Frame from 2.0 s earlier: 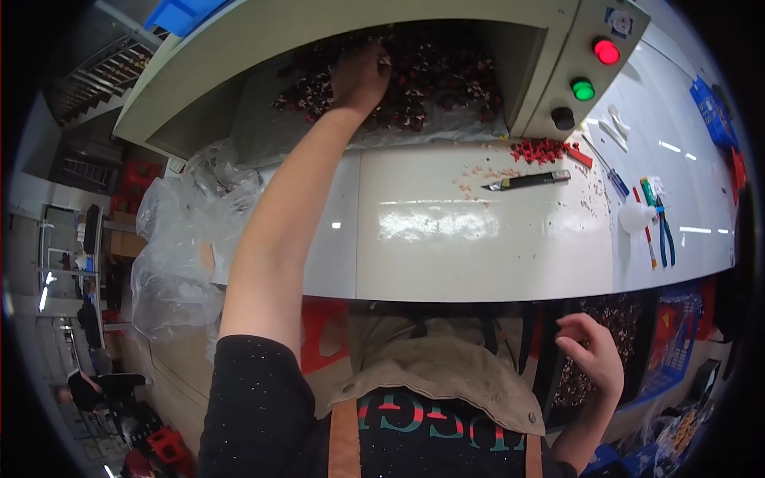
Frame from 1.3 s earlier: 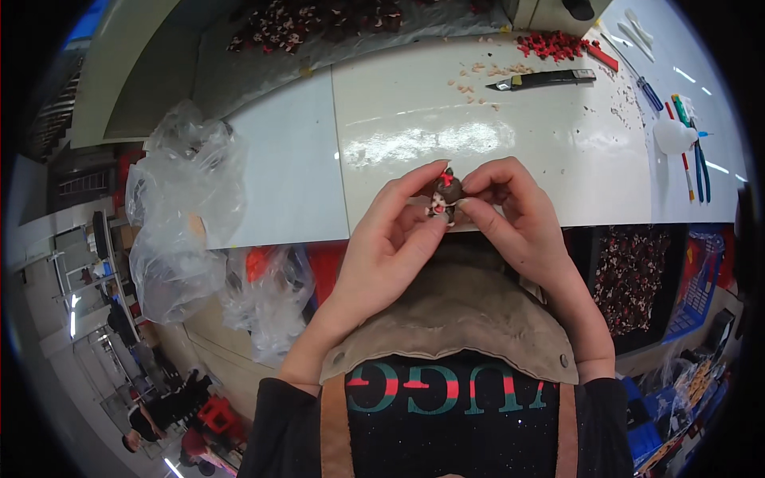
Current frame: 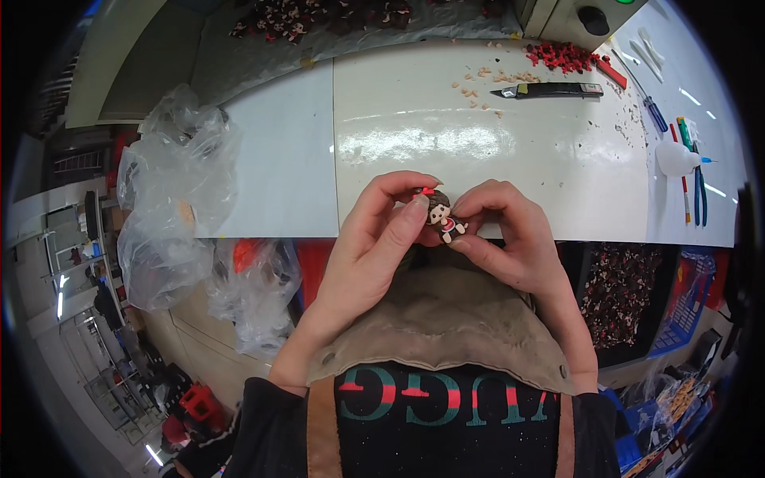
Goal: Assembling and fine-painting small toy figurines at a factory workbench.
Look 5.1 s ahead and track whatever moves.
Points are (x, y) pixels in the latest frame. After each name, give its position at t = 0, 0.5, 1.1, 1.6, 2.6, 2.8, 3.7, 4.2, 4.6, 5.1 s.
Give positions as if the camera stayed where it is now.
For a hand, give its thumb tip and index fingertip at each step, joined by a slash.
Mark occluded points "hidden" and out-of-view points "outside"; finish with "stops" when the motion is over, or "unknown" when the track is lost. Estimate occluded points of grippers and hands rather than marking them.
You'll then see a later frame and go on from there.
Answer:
small brown-haired girl figurine with red bow: (441, 215) (444, 216) (441, 227) (445, 240) (440, 227) (441, 227) (443, 227) (443, 227) (438, 228) (425, 223)
black craft knife: (549, 91) (549, 91) (549, 91) (533, 83) (503, 247) (498, 252) (491, 245) (503, 240) (543, 195) (551, 191)
left hand: (417, 203)/(430, 182) (424, 206)/(433, 182) (427, 220)/(436, 185) (422, 234)/(437, 197) (417, 221)/(433, 194) (418, 221)/(434, 194) (420, 221)/(438, 194) (420, 222)/(439, 196) (412, 216)/(437, 193) (402, 214)/(424, 179)
right hand: (456, 246)/(461, 211) (456, 247)/(463, 209) (577, 168)/(584, 142) (558, 98)/(547, 73) (513, 266)/(496, 224) (508, 274)/(492, 229) (505, 267)/(487, 225) (510, 264)/(493, 222) (547, 218)/(535, 181) (552, 207)/(545, 169)

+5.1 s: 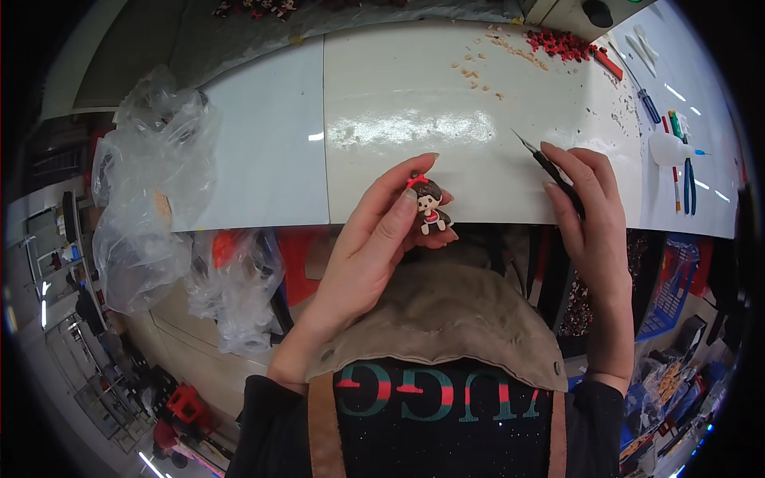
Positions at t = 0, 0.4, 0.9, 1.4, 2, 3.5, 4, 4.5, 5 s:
small brown-haired girl figurine with red bow: (428, 206) (427, 206) (428, 202) (423, 191) (432, 190) (441, 196) stops
black craft knife: (555, 174) (542, 126) (579, 124) (584, 133) (504, 227) (484, 209) stops
left hand: (406, 196)/(424, 160) (405, 198)/(420, 157) (406, 192)/(422, 161) (403, 190)/(408, 163) (418, 203)/(417, 161) (429, 215)/(431, 173) (429, 220)/(428, 173) (433, 224)/(434, 181) (432, 221)/(428, 176)
right hand: (554, 191)/(548, 153) (551, 142)/(544, 110) (580, 138)/(575, 107) (591, 165)/(581, 137) (501, 239)/(493, 216) (483, 223)/(478, 209) (486, 218)/(479, 203) (487, 218)/(484, 200) (485, 219)/(476, 213)

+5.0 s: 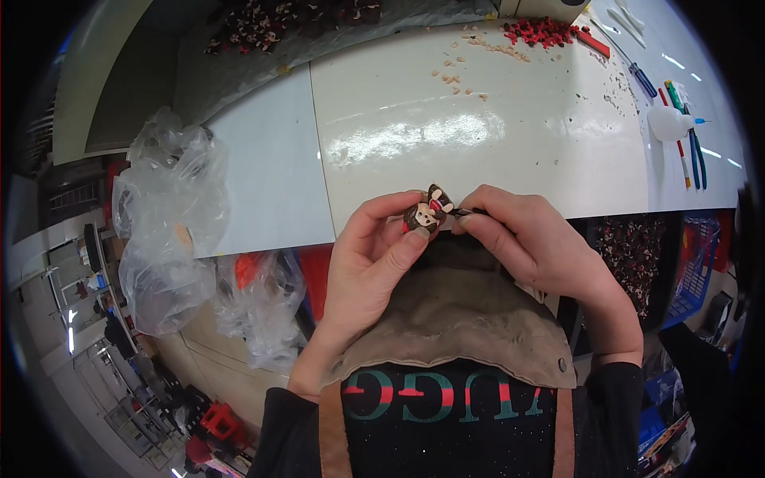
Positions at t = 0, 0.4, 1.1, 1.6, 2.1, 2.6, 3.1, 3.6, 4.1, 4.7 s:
small brown-haired girl figurine with red bow: (429, 210) (429, 208) (431, 214) (433, 216) (435, 219) (438, 220) (435, 219) (436, 222) (433, 218) (404, 263)
black craft knife: (471, 212) (475, 212) (471, 218) (478, 218) (477, 223) (481, 224) (479, 222) (480, 223) (480, 220) (448, 264)
left hand: (419, 235)/(415, 190) (419, 236)/(416, 193) (421, 240)/(415, 194) (425, 247)/(419, 201) (426, 250)/(420, 205) (427, 250)/(424, 208) (427, 251)/(423, 208) (426, 251)/(424, 212) (425, 249)/(420, 206) (397, 289)/(389, 251)
right hand: (475, 226)/(466, 221) (476, 221)/(471, 211) (476, 230)/(466, 227) (477, 230)/(472, 216) (476, 230)/(477, 216) (478, 236)/(472, 234) (475, 230)/(473, 214) (475, 237)/(471, 231) (475, 230)/(472, 215) (442, 274)/(440, 268)

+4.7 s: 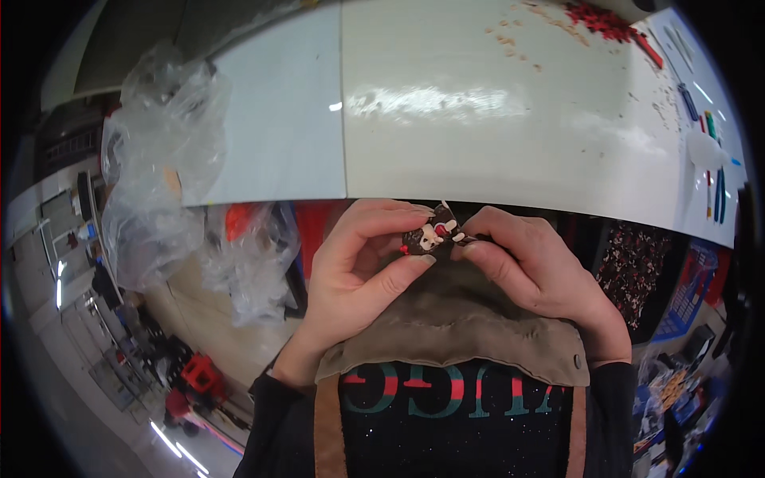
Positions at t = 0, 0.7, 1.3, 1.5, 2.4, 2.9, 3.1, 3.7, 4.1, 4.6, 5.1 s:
small brown-haired girl figurine with red bow: (433, 232) (430, 261) (441, 267) stops
black craft knife: (478, 239) (462, 264) (468, 272) stops
left hand: (419, 261)/(418, 215) (424, 289)/(423, 240) (430, 293)/(436, 250) (435, 292)/(440, 247) (434, 290)/(440, 248) stops
right hand: (471, 250)/(467, 242) (453, 274)/(453, 259) (454, 281)/(466, 277) (460, 279)/(466, 272) (458, 279)/(467, 272) (457, 281)/(468, 276) (458, 278)/(466, 271) (455, 277)/(469, 272) stops

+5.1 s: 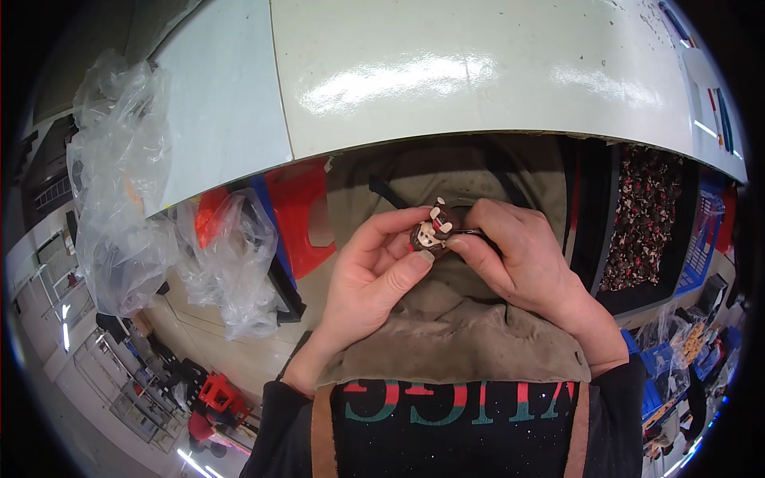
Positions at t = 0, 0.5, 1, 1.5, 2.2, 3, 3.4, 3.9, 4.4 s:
right hand: (454, 242)/(475, 236) (455, 238)/(478, 233) (457, 242)/(480, 240) (459, 238)/(480, 237) (460, 242)/(483, 236) (471, 241)/(473, 227) (462, 246)/(468, 224) (459, 247)/(469, 225) (457, 240)/(469, 222)

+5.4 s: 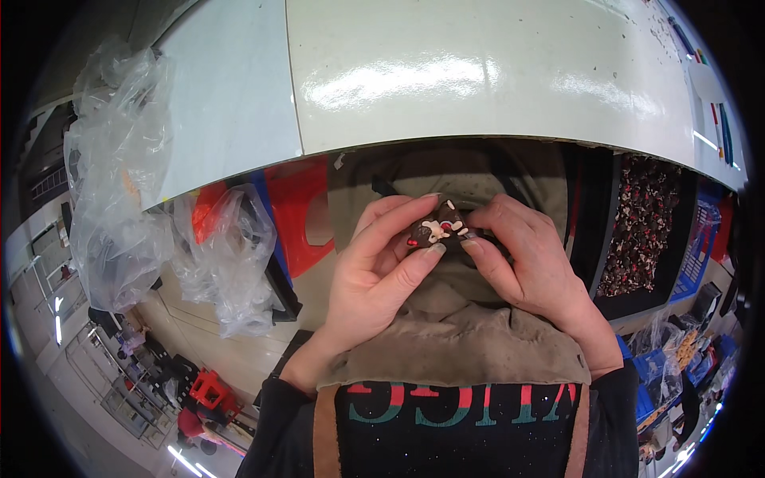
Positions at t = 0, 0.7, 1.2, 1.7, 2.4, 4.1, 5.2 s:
small brown-haired girl figurine with red bow: (438, 227) (437, 222) (437, 222) (437, 222) (438, 224) (422, 228) (452, 245)
black craft knife: (484, 234) (486, 232) (484, 231) (483, 230) (482, 231) (510, 234) (490, 250)
left hand: (430, 257)/(431, 199) (429, 252)/(430, 195) (431, 252)/(432, 195) (432, 253)/(434, 197) (432, 252)/(433, 193) (413, 254)/(410, 204) (444, 281)/(436, 231)
right hand: (464, 247)/(477, 229) (470, 245)/(479, 224) (471, 244)/(478, 224) (472, 243)/(480, 221) (473, 243)/(476, 223) (508, 246)/(511, 234) (470, 261)/(484, 242)

